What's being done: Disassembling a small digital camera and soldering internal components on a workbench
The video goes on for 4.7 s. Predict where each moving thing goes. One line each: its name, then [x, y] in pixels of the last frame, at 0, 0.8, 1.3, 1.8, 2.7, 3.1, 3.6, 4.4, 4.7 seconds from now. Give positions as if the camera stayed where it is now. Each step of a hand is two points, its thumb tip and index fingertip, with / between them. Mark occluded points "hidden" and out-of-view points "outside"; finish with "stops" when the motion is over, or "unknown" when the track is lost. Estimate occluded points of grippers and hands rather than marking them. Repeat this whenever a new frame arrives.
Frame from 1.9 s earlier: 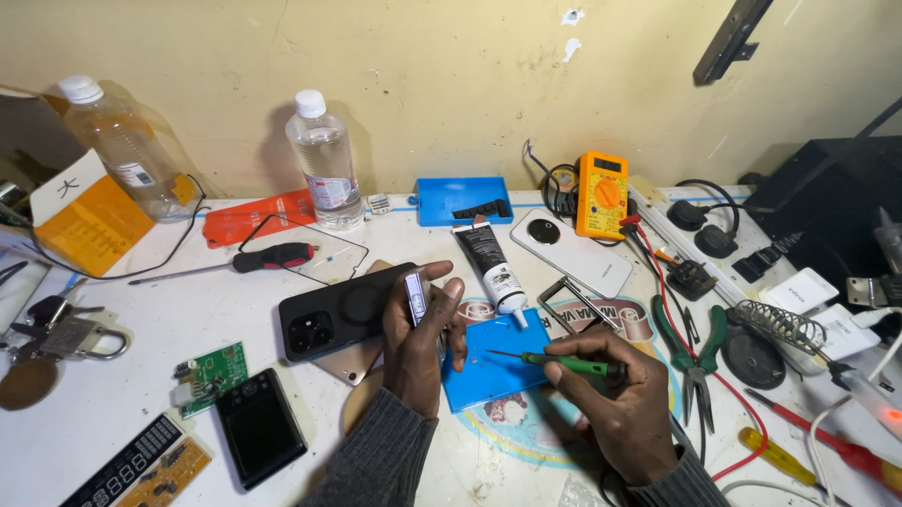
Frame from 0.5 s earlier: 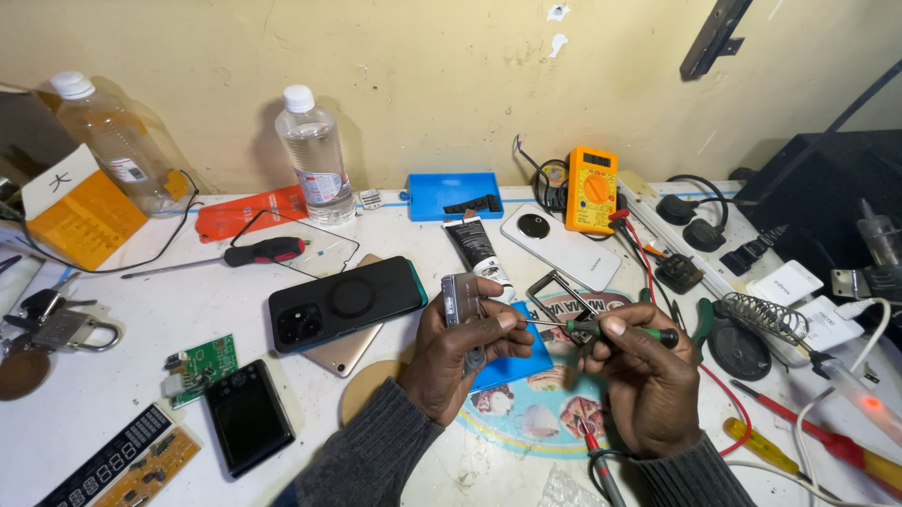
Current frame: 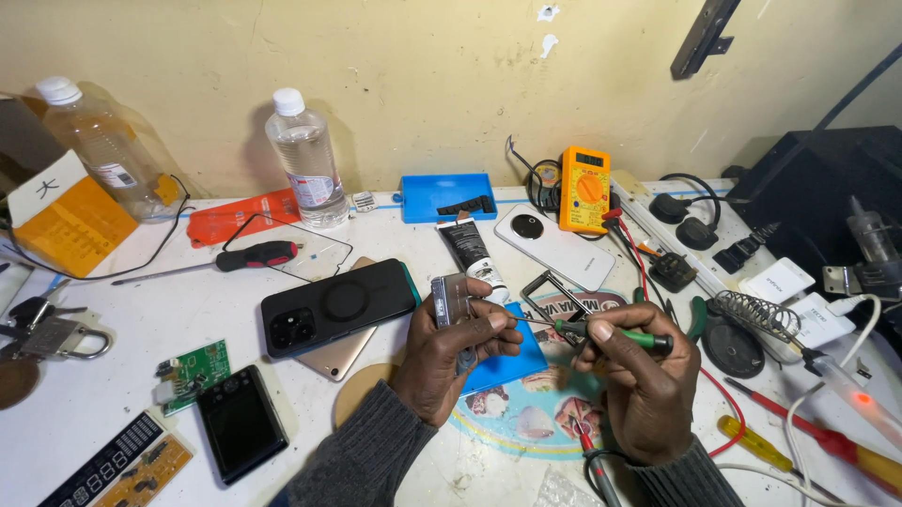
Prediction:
small silver digital camera: [454, 318] [447, 315] [445, 314] [450, 320] [486, 325] [485, 325] stops
green precision screwdriver: [599, 331] [592, 334] [589, 342] [604, 336] [603, 357] [595, 363] [589, 362] [595, 343] [595, 338]
left hand: [497, 319]/[489, 291] [489, 311]/[480, 284] [486, 308]/[479, 283] [470, 281]/[492, 286] [469, 280]/[500, 280] [486, 289]/[495, 270] [487, 291]/[495, 272] [492, 293]/[475, 279] [493, 294]/[474, 282]
right hand: [601, 325]/[596, 323] [588, 332]/[588, 324] [579, 345]/[584, 332] [595, 331]/[598, 324] [594, 356]/[603, 345] [583, 360]/[591, 350] [579, 360]/[585, 349] [586, 343]/[591, 337] [587, 331]/[591, 335]

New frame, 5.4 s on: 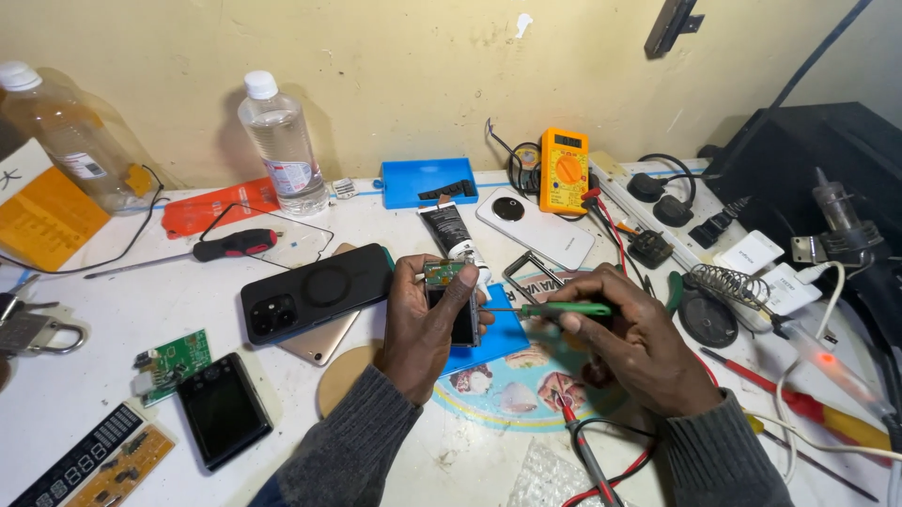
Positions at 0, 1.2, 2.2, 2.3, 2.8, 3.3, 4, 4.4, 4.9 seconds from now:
small silver digital camera: [452, 301] [455, 305] [456, 297] [458, 293] [522, 303] [442, 279] [412, 274] [410, 274] [448, 297]
green precision screwdriver: [552, 310] [551, 310] [576, 284] [559, 260] [583, 281] [621, 272] [510, 331] [527, 317] [589, 295]
left hand: [467, 274]/[448, 262] [471, 276]/[448, 266] [461, 269]/[453, 255] [462, 273]/[453, 247] [514, 301]/[503, 275] [462, 278]/[440, 247] [435, 254]/[424, 237] [438, 255]/[421, 233] [488, 300]/[494, 266]
right hand: [567, 315]/[550, 300] [568, 306]/[556, 325] [590, 291]/[575, 270] [584, 286]/[564, 273] [550, 317]/[572, 268] [640, 258]/[615, 262] [510, 333]/[507, 325] [531, 317]/[528, 309] [607, 281]/[608, 286]

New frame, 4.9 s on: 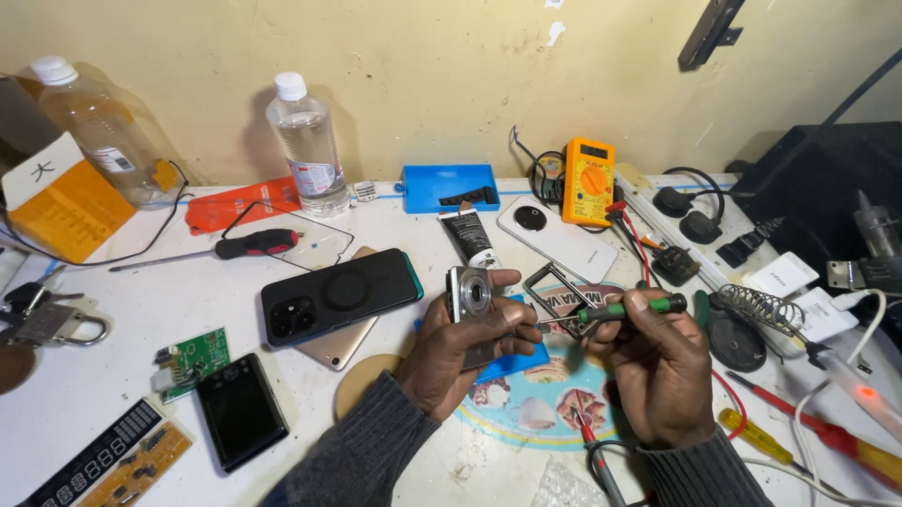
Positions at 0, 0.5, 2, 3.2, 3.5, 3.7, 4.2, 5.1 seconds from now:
small silver digital camera: [471, 307] [470, 308] [491, 325] [505, 315] [505, 333] [513, 334] [492, 342] [480, 350]
green precision screwdriver: [615, 311] [609, 311] [613, 339] [634, 316] [620, 320] [605, 324] stops
left hand: [513, 313]/[517, 277] [513, 313]/[514, 283] [491, 277]/[499, 286] [540, 320]/[547, 274] [479, 278]/[515, 253] [496, 281]/[522, 262] [489, 272]/[519, 294] [512, 300]/[522, 300]
right hand: [635, 298]/[635, 302] [630, 298]/[625, 305] [612, 340]/[619, 324] [648, 319]/[636, 311] [630, 331]/[617, 320] [616, 333]/[602, 324] [622, 323]/[615, 316] [621, 322]/[612, 315]

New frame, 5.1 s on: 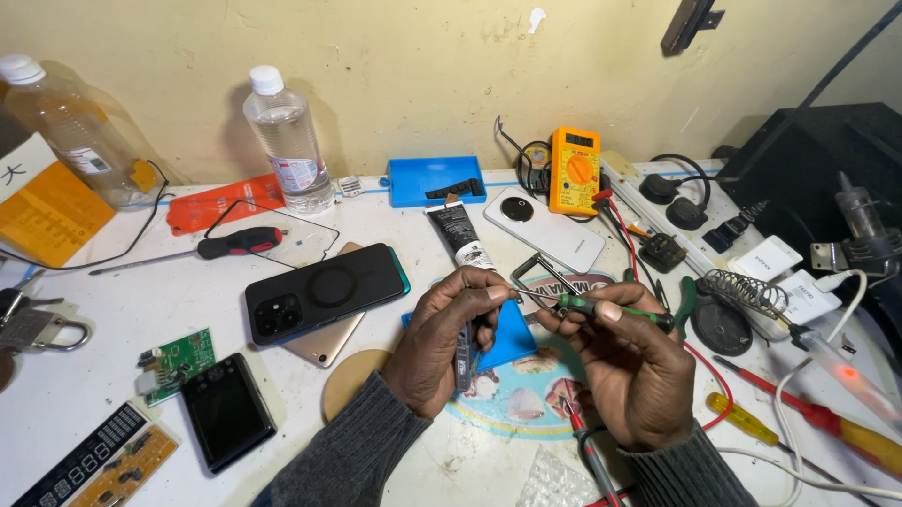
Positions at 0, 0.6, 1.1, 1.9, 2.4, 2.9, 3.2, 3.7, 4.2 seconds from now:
small silver digital camera: [467, 342] [465, 342] [480, 321] [491, 340] [492, 338] [478, 325] [476, 323] stops
green precision screwdriver: [592, 307] [604, 319] [622, 324] [608, 337] [604, 336] [582, 314] [573, 309] [566, 307] [559, 310]
left hand: [496, 291]/[507, 292] [495, 288]/[507, 290] [464, 262]/[499, 265] [492, 276]/[507, 296] [496, 275]/[510, 296] [490, 274]/[492, 289] [483, 268]/[485, 291] [479, 266]/[479, 291] [478, 270]/[477, 293]
right hand: [606, 310]/[597, 303] [603, 326]/[600, 312] [615, 325]/[620, 310] [596, 334]/[600, 324] [592, 334]/[597, 323] [587, 308]/[590, 329] [586, 319]/[572, 301] [582, 318]/[567, 291] [579, 320]/[554, 299]

